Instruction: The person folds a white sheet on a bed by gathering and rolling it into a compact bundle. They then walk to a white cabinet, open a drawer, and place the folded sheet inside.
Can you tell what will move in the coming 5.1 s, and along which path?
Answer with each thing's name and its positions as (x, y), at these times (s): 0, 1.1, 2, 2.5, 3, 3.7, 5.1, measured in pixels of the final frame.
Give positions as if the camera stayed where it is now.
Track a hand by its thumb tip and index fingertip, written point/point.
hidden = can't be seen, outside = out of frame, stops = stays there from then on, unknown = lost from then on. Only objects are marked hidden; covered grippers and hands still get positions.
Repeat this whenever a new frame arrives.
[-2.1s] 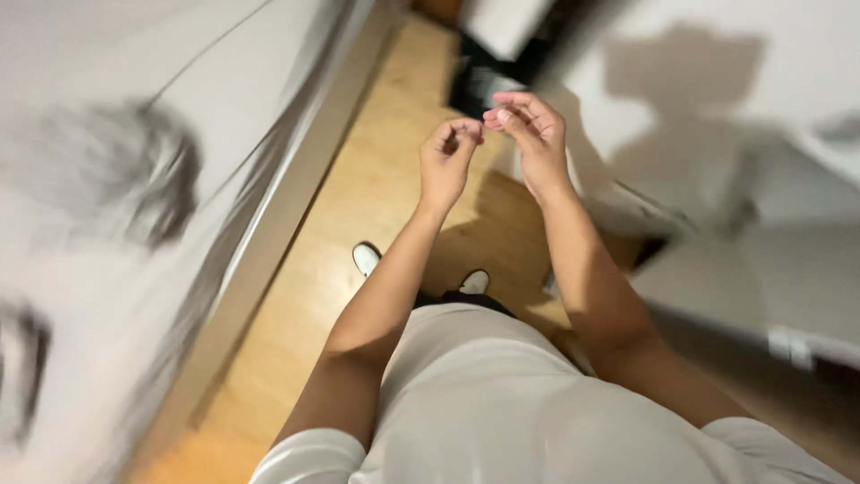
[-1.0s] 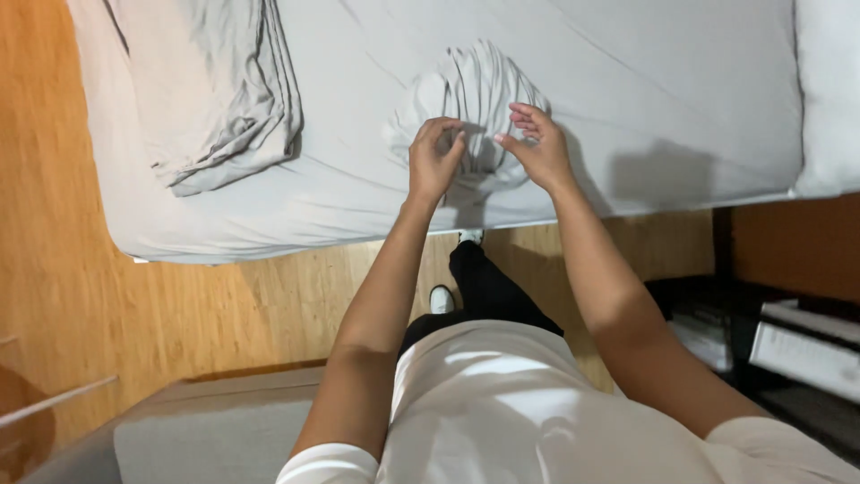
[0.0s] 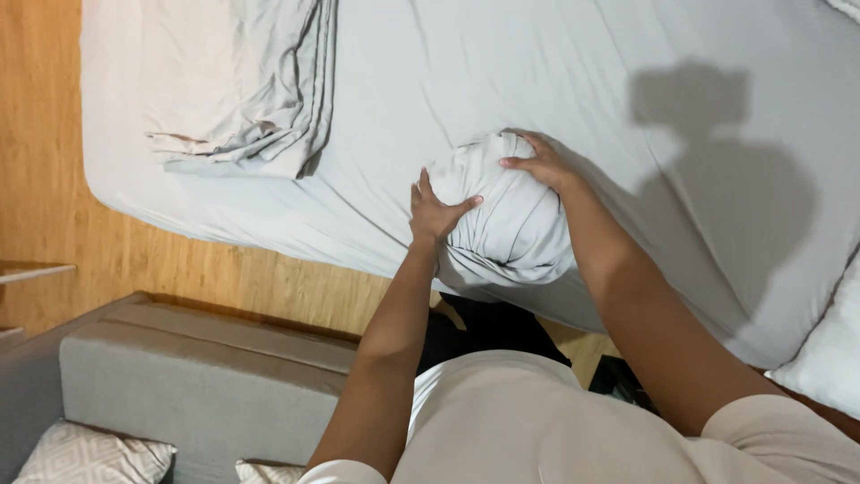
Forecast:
bundled white sheet: (500, 208) (476, 261) (472, 287) (471, 319) (512, 409) outside outside
left hand: (481, 201)/(422, 170) (458, 250)/(442, 200) (457, 304)/(522, 255) (470, 338)/(512, 301) (510, 449)/(556, 422) outside outside
right hand: (499, 162)/(515, 134) (500, 252)/(525, 230) (476, 308)/(516, 294) (484, 346)/(523, 333) (516, 445)/(563, 440) outside outside

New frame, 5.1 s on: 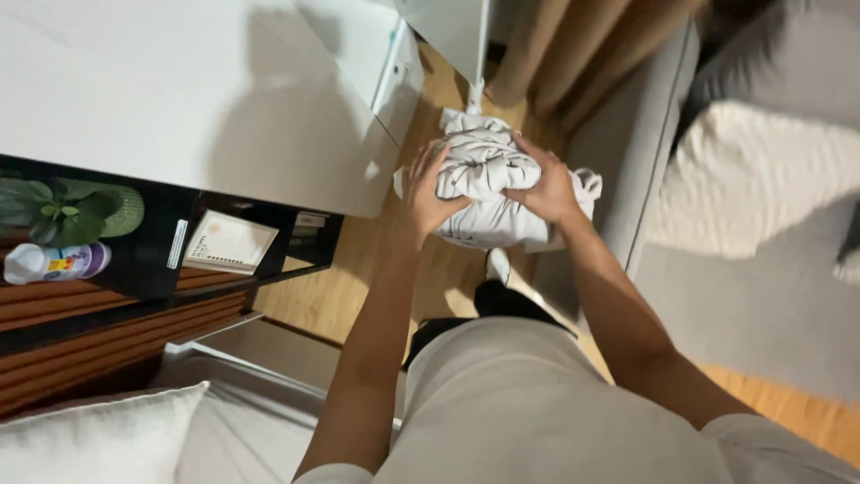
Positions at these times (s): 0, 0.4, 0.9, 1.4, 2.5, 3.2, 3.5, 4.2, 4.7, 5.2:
bundled white sheet: (490, 181) (460, 119) (420, 53) (398, 31) (391, 28) (354, 19) (355, 23) (320, 19) (333, 27) (333, 27)
left hand: (473, 201)/(450, 143) (434, 142)/(387, 128) (412, 94)/(379, 72) (406, 76)/(375, 51) (428, 84)/(399, 37) (402, 87)/(386, 52) (403, 79)/(383, 39) (371, 57)/(354, 45) (416, 43)/(418, 35) (392, 39)/(397, 32)
right hand: (501, 190)/(513, 135) (480, 124)/(488, 77) (444, 60)/(468, 36) (432, 35)/(446, 23) (427, 25)/(439, 19) (380, 14)/(389, 21) (387, 42)/(411, 49) (329, 35)/(342, 30) (434, 31)/(425, 27) (420, 20)/(403, 12)

